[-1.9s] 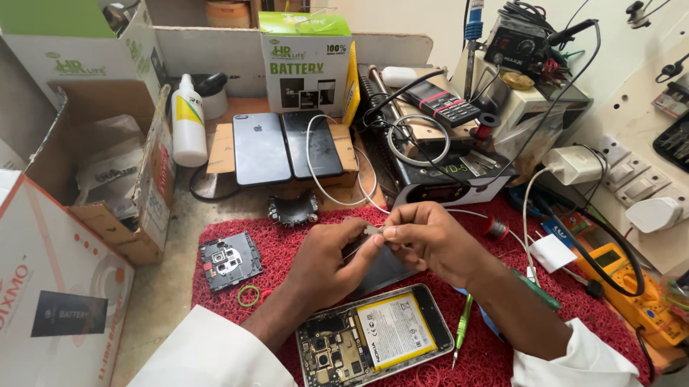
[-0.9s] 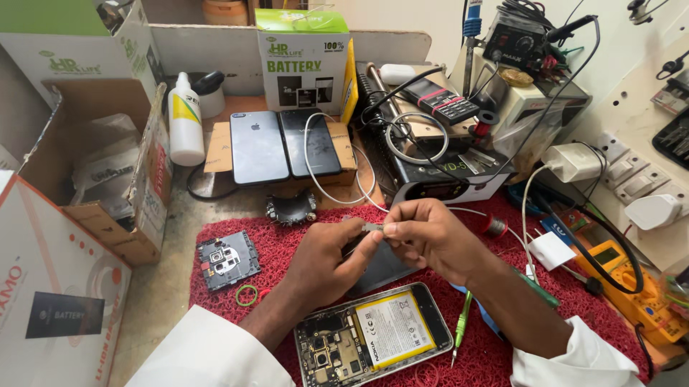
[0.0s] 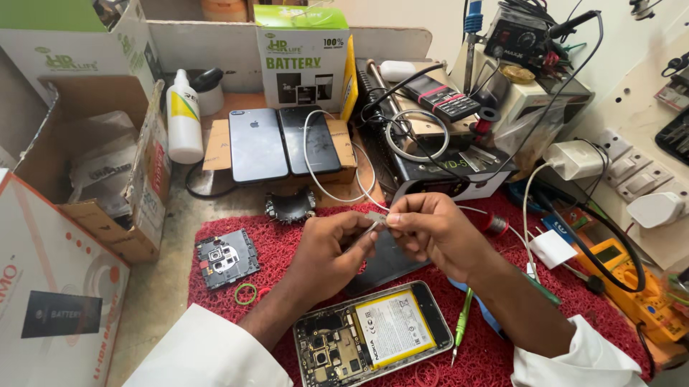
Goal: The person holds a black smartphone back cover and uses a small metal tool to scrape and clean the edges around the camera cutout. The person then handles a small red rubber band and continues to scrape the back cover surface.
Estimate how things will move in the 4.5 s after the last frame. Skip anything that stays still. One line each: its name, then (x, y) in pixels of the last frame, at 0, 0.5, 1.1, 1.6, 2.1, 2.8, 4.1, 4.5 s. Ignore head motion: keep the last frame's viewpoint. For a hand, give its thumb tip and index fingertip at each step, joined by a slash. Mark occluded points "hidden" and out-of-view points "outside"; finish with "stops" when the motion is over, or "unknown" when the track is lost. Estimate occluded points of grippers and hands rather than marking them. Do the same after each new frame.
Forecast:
small metal blade: (378, 218) (378, 216) (378, 216) (374, 217) (378, 215) (377, 214) (390, 196) (375, 217)
right hand: (393, 218)/(395, 223) (395, 215)/(395, 222) (393, 216)/(393, 224) (393, 216)/(393, 223) (394, 213)/(393, 220) (393, 214)/(394, 223) (408, 199)/(406, 206) (392, 214)/(392, 222)

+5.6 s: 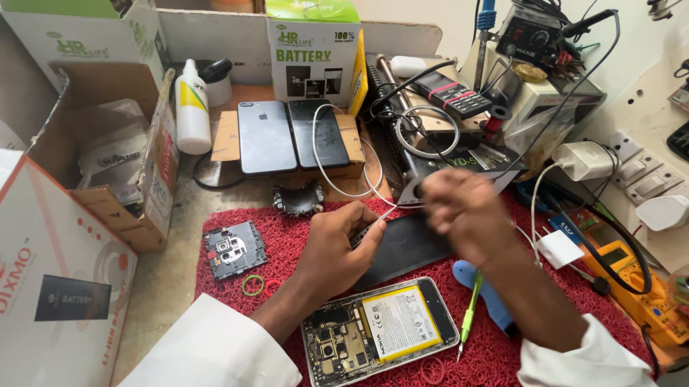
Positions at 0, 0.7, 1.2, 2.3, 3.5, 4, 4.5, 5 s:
metal tweezers: (371, 226) (372, 220) (370, 224) (371, 218) (372, 223) (374, 218) (368, 215) (363, 213)
small metal blade: (420, 190) (398, 195) (391, 213) (393, 207) (431, 166) (475, 156) hidden hidden
left hand: (384, 224)/(377, 227) (380, 220)/(378, 226) (382, 224)/(379, 221) (379, 216)/(383, 220) (376, 221)/(386, 225) (377, 223)/(380, 209) (369, 203)/(376, 196) (359, 196)/(369, 188)
right hand: (436, 182)/(436, 189) (413, 197)/(412, 205) (405, 210)/(406, 216) (405, 208)/(403, 209) (440, 172)/(437, 171) (486, 162)/(479, 152) (470, 181)/(464, 167) (363, 235)/(350, 220)

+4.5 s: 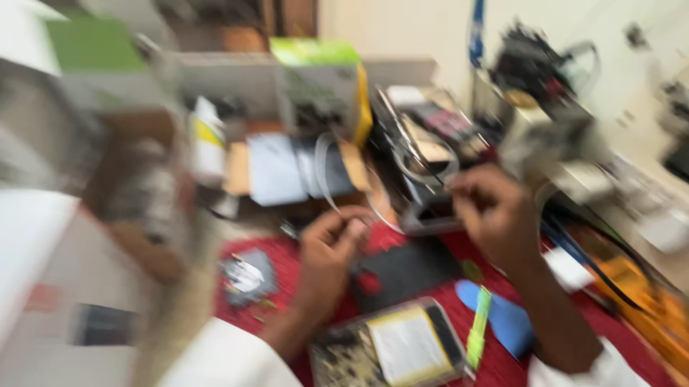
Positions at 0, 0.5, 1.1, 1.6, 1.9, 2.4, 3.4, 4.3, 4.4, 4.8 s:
black phone back cover: (407, 273) (407, 273) (407, 273) (402, 277) (402, 267) (370, 227) (346, 218) stops
metal tweezers: (363, 236) (359, 233) (404, 239) (399, 241) (403, 228) (410, 200) (384, 237) (397, 264) (394, 267) (381, 288)
left hand: (363, 224)/(370, 217) (353, 218)/(363, 210) (340, 221)/(345, 211) (339, 218)/(345, 207) (328, 212)/(337, 203) (359, 226)/(364, 227) (328, 209)/(365, 215) (301, 201)/(365, 210) (302, 201)/(365, 211) (301, 201)/(361, 206)
right hand: (456, 199)/(450, 187) (360, 254)/(347, 240) (404, 253)/(390, 227) (398, 252)/(399, 245) (406, 237)/(406, 237) (404, 215)/(400, 220) (388, 260)/(375, 243) (408, 272)/(389, 262) (406, 274)/(387, 266) (395, 293)/(377, 288)

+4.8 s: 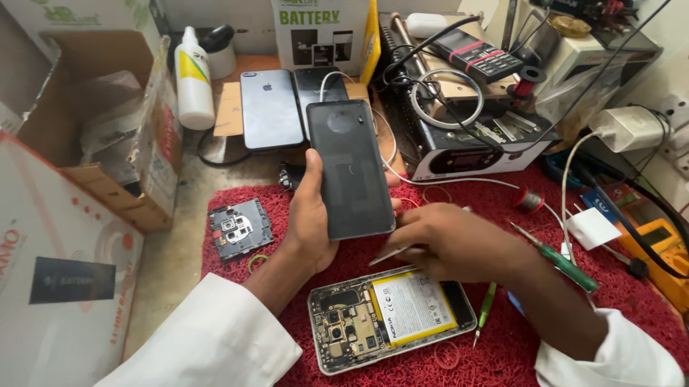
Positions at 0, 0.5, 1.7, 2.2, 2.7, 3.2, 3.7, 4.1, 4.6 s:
black phone back cover: (350, 170) (361, 164) (408, 197) (398, 213) (382, 312) (367, 256) (362, 253) (360, 254) (358, 258)
metal tweezers: (393, 253) hidden (493, 142) (391, 222) (401, 211) (414, 169) (416, 190) (413, 194) (413, 202)
left hand: (304, 150)/(375, 160) (359, 166)/(376, 169) (371, 189)/(377, 176) (348, 170)/(373, 172) (353, 161)/(391, 196) (373, 190)/(385, 185) (366, 188)/(374, 174) (368, 192)/(384, 185) (369, 194)/(377, 196)
right hand: (408, 259)/(388, 252) (413, 217)/(408, 200) (477, 145)/(478, 133) (392, 235)/(384, 218) (390, 229)/(380, 216) (417, 179)/(412, 176) (426, 202)/(423, 198) (419, 206)/(418, 202) (412, 211)/(408, 198)

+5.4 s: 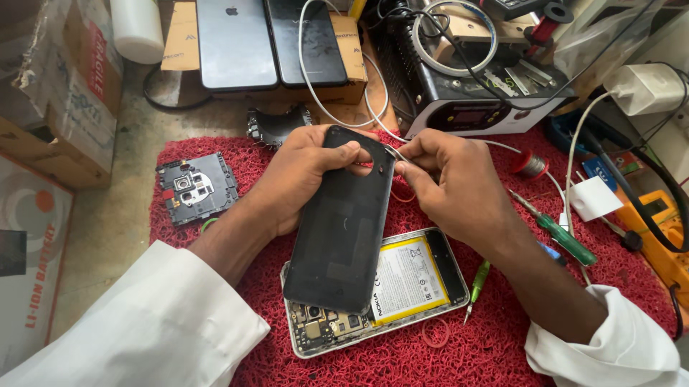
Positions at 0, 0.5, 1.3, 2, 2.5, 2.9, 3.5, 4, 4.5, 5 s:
black phone back cover: (341, 218) (341, 218) (336, 210) (335, 210) (334, 217) (332, 221) (332, 221) (326, 227) stops
metal tweezers: (405, 160) (403, 157) (399, 147) (398, 146) (402, 152) (398, 151) (406, 149) (407, 159) stops
left hand: (359, 146)/(364, 154) (357, 145)/(363, 154) (349, 139)/(362, 139) (348, 138)/(359, 142) (364, 156)/(364, 155) (367, 160)/(369, 156) (369, 169)/(373, 152) (369, 179)/(376, 149) (373, 186)/(380, 150) (376, 186)/(380, 151)
right hand: (400, 166)/(400, 160) (398, 165)/(400, 163) (398, 162)/(393, 153) (396, 153)/(392, 140) (398, 158)/(396, 149) (398, 163)/(394, 153) (411, 157)/(406, 142) (411, 173)/(410, 156) (419, 171)/(419, 165) (417, 173)/(415, 160)

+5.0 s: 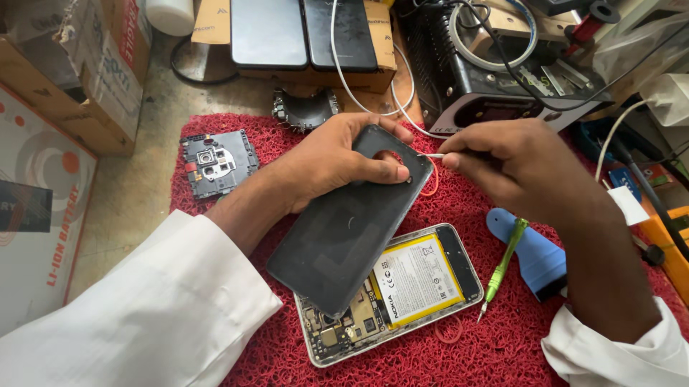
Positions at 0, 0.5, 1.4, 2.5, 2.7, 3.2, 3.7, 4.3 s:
metal tweezers: (441, 156) (444, 157) (447, 161) (466, 165) (455, 160) (452, 163) (454, 164) (463, 165)
right hand: (446, 168)/(445, 154) (448, 169)/(449, 151) (449, 171)/(447, 160) (450, 182)/(448, 165) (447, 177)/(445, 162) (448, 176)/(447, 160) (446, 177)/(444, 163) (445, 183)/(446, 162)

